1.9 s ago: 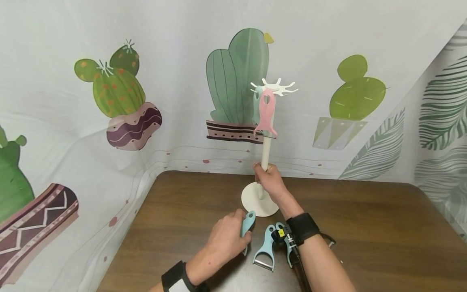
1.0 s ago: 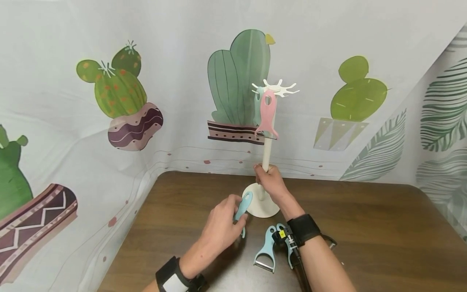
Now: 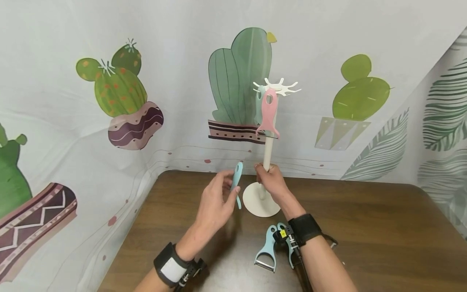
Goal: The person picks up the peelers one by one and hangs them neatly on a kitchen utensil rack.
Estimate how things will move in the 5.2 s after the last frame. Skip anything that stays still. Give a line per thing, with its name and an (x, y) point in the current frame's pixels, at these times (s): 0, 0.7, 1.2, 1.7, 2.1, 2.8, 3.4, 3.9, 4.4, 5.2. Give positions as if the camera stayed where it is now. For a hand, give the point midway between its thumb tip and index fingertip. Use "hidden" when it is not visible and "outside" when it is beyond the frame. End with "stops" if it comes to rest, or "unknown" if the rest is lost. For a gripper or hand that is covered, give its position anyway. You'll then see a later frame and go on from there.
light blue peeler: (236, 180) (236, 140) (236, 127) (238, 108) (243, 99) (249, 98) (253, 100) stops
left hand: (233, 180) (232, 140) (232, 127) (235, 109) (240, 100) (245, 98) (250, 101) (251, 102) (250, 105) (238, 112)

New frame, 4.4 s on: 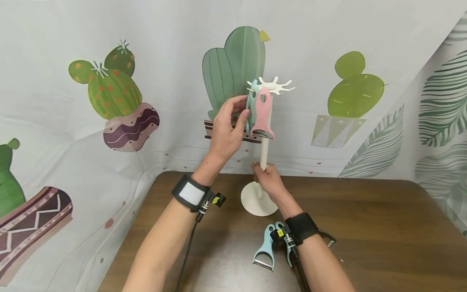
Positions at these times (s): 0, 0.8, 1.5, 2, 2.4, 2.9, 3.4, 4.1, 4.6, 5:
left hand: (245, 104) (233, 112) (240, 136) (267, 146) (276, 144) (283, 132) (282, 145) (273, 146) stops

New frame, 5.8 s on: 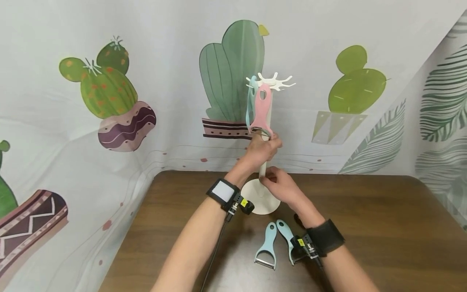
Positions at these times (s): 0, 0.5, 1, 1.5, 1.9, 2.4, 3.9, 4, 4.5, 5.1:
black peeler: (298, 220) (298, 220) (298, 220) (298, 220) (307, 225) (308, 224) (301, 193) (300, 191) (295, 182) (289, 172)
right hand: (258, 174) (269, 187) (283, 206) (302, 223) (307, 230) (309, 229) (302, 195) (302, 193) (296, 185) (290, 174)

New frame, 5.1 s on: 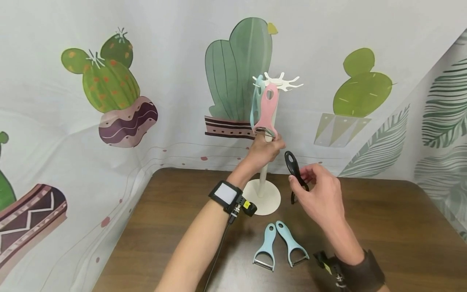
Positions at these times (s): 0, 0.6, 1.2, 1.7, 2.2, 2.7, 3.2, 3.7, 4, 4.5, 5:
black peeler: (297, 174) (300, 156) (301, 137) (303, 122) (296, 112) (290, 111) (289, 112) (285, 112) stops
right hand: (293, 175) (297, 158) (298, 140) (301, 124) (294, 115) (288, 114) (286, 116) (287, 120) (293, 127) (296, 147) (293, 165)

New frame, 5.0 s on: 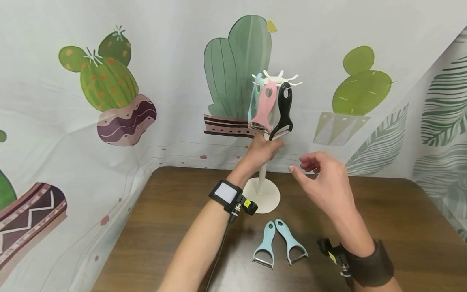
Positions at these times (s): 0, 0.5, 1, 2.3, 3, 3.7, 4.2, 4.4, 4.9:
light blue peeler: (289, 239) (289, 239) (289, 239) (287, 236) (288, 237) (290, 237) (295, 231) (296, 226) (303, 211)
right hand: (293, 164) (290, 186) (291, 202) (285, 236) (286, 242) (288, 241) (290, 234) (291, 229) (297, 212)

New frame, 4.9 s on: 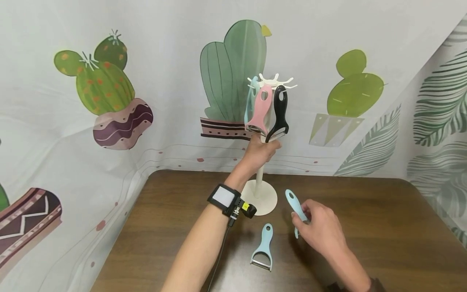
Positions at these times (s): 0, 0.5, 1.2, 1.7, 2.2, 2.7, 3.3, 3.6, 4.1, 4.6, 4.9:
light blue peeler: (300, 212) (304, 199) (307, 180) (308, 166) (309, 156) (309, 144) (310, 126) (309, 117) (302, 107) (299, 99) (296, 97)
right hand: (294, 214) (297, 202) (301, 184) (302, 170) (304, 159) (304, 147) (304, 129) (303, 121) (296, 111) (294, 102) (290, 100)

